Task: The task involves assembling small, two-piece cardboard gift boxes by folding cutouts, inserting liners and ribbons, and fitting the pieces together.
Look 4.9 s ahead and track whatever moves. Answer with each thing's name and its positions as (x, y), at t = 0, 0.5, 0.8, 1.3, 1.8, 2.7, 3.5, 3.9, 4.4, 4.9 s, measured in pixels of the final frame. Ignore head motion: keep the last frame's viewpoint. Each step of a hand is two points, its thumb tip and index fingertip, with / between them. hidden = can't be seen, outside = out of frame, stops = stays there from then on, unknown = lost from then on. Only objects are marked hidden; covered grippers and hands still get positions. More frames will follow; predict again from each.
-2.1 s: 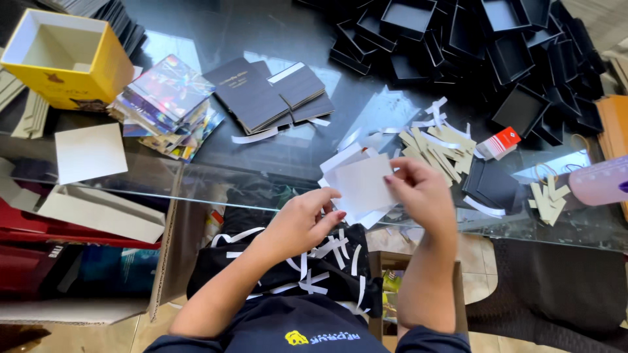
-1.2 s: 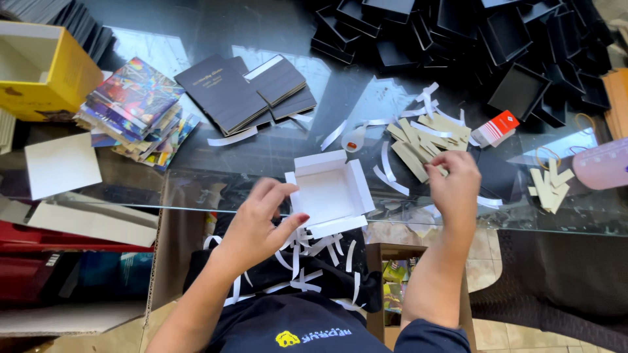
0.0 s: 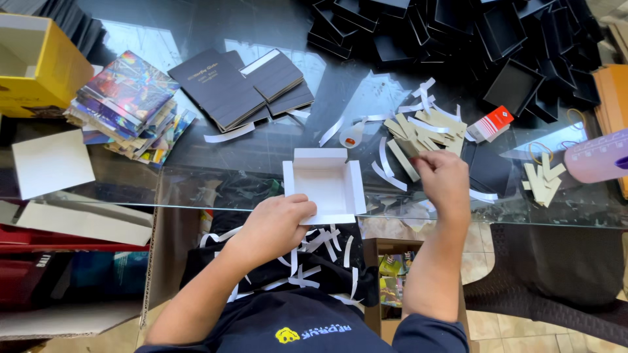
beige cardboard strip: hidden (437, 160) (331, 161) (320, 165) (327, 165) hidden hidden hidden hidden hidden
short beige cardboard strip: hidden hidden hidden hidden hidden hidden (553, 186) (327, 210) (323, 224) hidden
left hand: (303, 222)/(311, 216) (293, 223)/(302, 212) (317, 242)/(320, 221) (307, 227)/(313, 221) (305, 234)/(304, 214) (306, 235)/(293, 222) (315, 241)/(303, 214) (312, 238)/(317, 197) (303, 234)/(318, 210) (302, 233)/(314, 222)
right hand: (415, 160)/(416, 158) (433, 156)/(436, 159) (347, 166)/(341, 161) (331, 180)/(329, 175) (339, 176)/(336, 156) (351, 188)/(361, 142) (555, 189)/(554, 192) (354, 209)/(348, 213) (345, 220)/(344, 224) (351, 227)/(344, 220)

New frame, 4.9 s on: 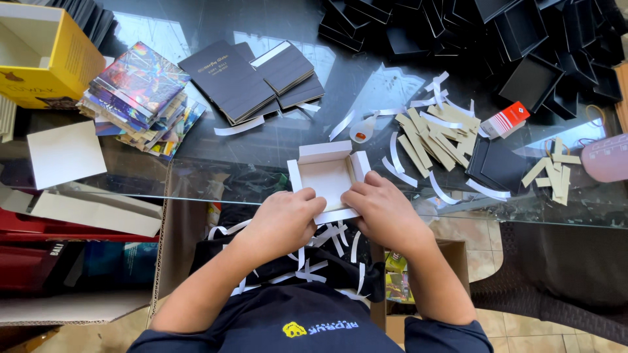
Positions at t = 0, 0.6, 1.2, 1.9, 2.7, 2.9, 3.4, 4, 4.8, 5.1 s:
small black box tray with white inside: (329, 182) (327, 175) (309, 174) (299, 159) (304, 172) (305, 171) (302, 173) (303, 172) (310, 188) (312, 184)
short beige cardboard strip: hidden hidden (555, 163) (399, 166) (307, 198) hidden hidden hidden hidden hidden
left hand: (308, 221)/(321, 210) (308, 211)/(315, 208) (280, 217)/(295, 190) (304, 215)/(295, 195) (282, 208)/(298, 193) (286, 210)/(299, 197) (290, 208)/(293, 207) (291, 195)/(294, 186) (298, 230)/(289, 215) (290, 223)/(283, 221)
right hand: (357, 216)/(351, 209) (356, 207)/(353, 203) (546, 162)/(549, 170) (404, 164)/(400, 162) (322, 206)/(323, 198) (330, 205)/(328, 200) (334, 206)/(324, 194) (322, 204)/(323, 199) (328, 231)/(325, 205) (328, 244)/(326, 206)

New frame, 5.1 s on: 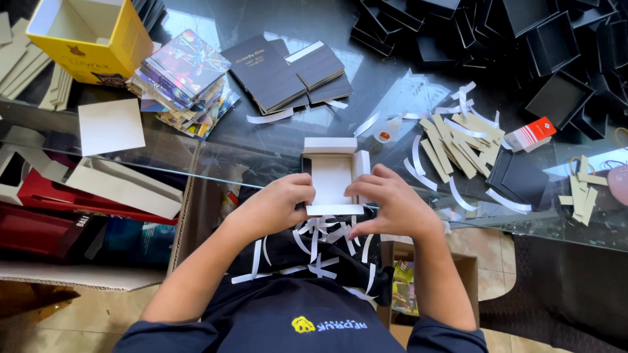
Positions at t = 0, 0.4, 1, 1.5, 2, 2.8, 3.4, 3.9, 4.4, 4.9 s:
left hand: (309, 212)/(303, 209) (311, 196)/(320, 183) (320, 198)/(319, 191) (314, 205)/(317, 201) (315, 209)/(314, 201) (313, 189)/(320, 180) (312, 191)/(315, 182) (321, 204)/(320, 194) (323, 198)/(326, 194) (313, 203)/(310, 200)
right hand: (344, 235)/(345, 199) (351, 192)/(346, 176) (345, 198)/(344, 194) (348, 200)/(344, 200) (347, 208)/(351, 179) (345, 191)/(348, 181) (312, 200)/(329, 191) (347, 190)/(347, 185) (326, 201)/(332, 197) (339, 195)/(357, 192)

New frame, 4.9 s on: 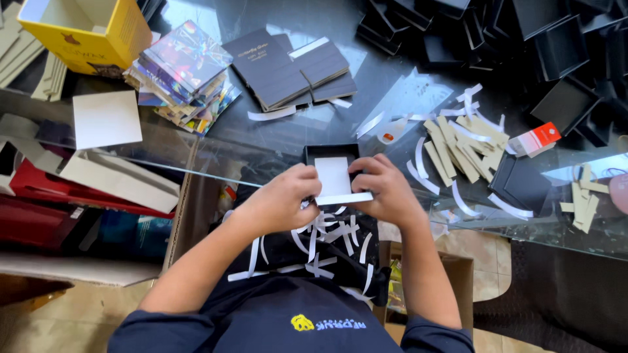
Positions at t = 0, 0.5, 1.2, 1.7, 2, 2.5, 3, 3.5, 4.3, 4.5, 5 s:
small black box tray with white inside: (334, 175) (332, 171) (335, 168) (335, 175) (336, 174) (335, 174) (336, 174) (336, 175) (343, 178) (345, 181) (346, 183)
small clear glue bottle: (392, 131) (392, 131) (392, 131) (403, 132) (372, 169) (364, 166) (365, 185) (378, 163) (397, 132) stops
black square liner card: hidden hidden hidden hidden hidden hidden hidden hidden (532, 187) (549, 187) (361, 180)
left hand: (314, 205)/(311, 202) (316, 188)/(322, 181) (328, 205)/(324, 189) (335, 217)/(313, 184) (336, 216)/(316, 182) (333, 213)/(315, 183) (335, 214)/(315, 183) (334, 215)/(314, 185) (335, 219)/(317, 190) (335, 220)/(319, 189) (336, 224)/(322, 166)
right hand: (341, 197)/(360, 195) (354, 186)/(357, 186) (334, 198)/(334, 183) (391, 143)/(394, 139) (381, 175)/(373, 164) (375, 167)/(367, 165) (382, 188)/(372, 187) (384, 171)/(380, 158) (525, 190)/(549, 205) (562, 200)/(565, 206) (384, 179)/(391, 168)

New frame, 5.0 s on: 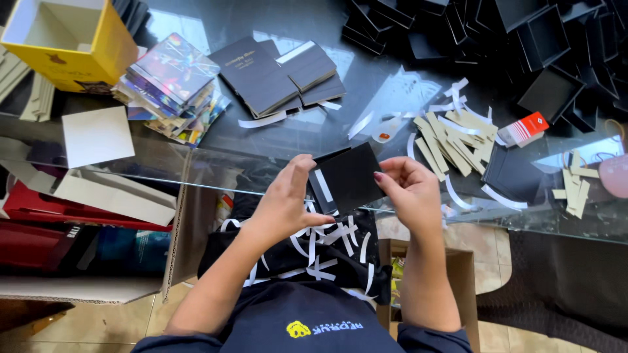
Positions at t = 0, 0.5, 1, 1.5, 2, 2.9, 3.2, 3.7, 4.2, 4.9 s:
small black box tray with white inside: (339, 181) (331, 180) (336, 183) (346, 177) (351, 177) (357, 183) (348, 187) (375, 217) outside hidden
black square liner card: (353, 177) (338, 178) (335, 183) (344, 181) (349, 180) (355, 185) (349, 190) (375, 218) outside hidden
black box lid cutout with gold lettering: hidden hidden hidden hidden hidden hidden hidden hidden (260, 57) (248, 63)
left hand: (331, 222)/(314, 166) (332, 220)/(314, 164) (336, 231)/(318, 168) (322, 182)/(330, 155) (321, 175)/(326, 162) (338, 180)/(341, 162) (325, 197)/(328, 184) (322, 178)/(326, 146) (315, 164)/(321, 153) (285, 83)/(270, 89)
right hand: (376, 175)/(382, 164) (361, 174)/(365, 165) (352, 181)/(353, 173) (354, 181)/(354, 165) (354, 183)/(366, 170) (354, 187)/(364, 171) (344, 209)/(369, 195) (406, 248)/(398, 239) outside (517, 44)/(514, 45)

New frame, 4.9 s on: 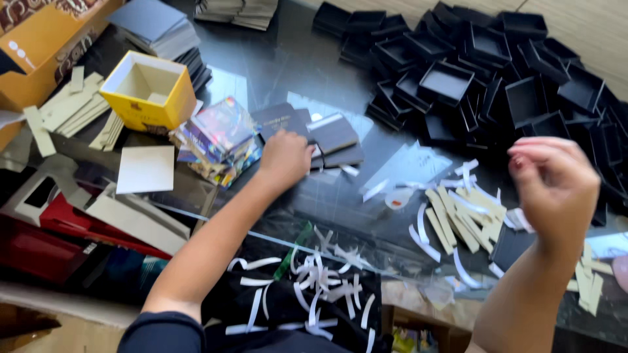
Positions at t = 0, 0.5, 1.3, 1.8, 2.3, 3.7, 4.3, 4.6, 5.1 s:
black box lid cutout with gold lettering: (286, 130) (333, 189) (323, 223) (327, 205) (325, 233) (318, 218) (329, 219) (340, 244) (363, 248)
left hand: (313, 148)/(300, 150) (300, 214)/(309, 221) (295, 217)/(265, 183) (306, 237)/(305, 232) (317, 276)/(321, 256) (298, 234)/(312, 232) (328, 264)/(326, 234) (333, 279)/(332, 242) (336, 270)/(360, 265)
right hand: (518, 152)/(515, 152) (347, 249)/(363, 206) (358, 254)/(351, 249) (338, 242)/(342, 237) (347, 259)/(334, 240) (328, 254)/(323, 234) (335, 247)/(345, 257) (345, 270)/(347, 265) (343, 269)/(345, 266)

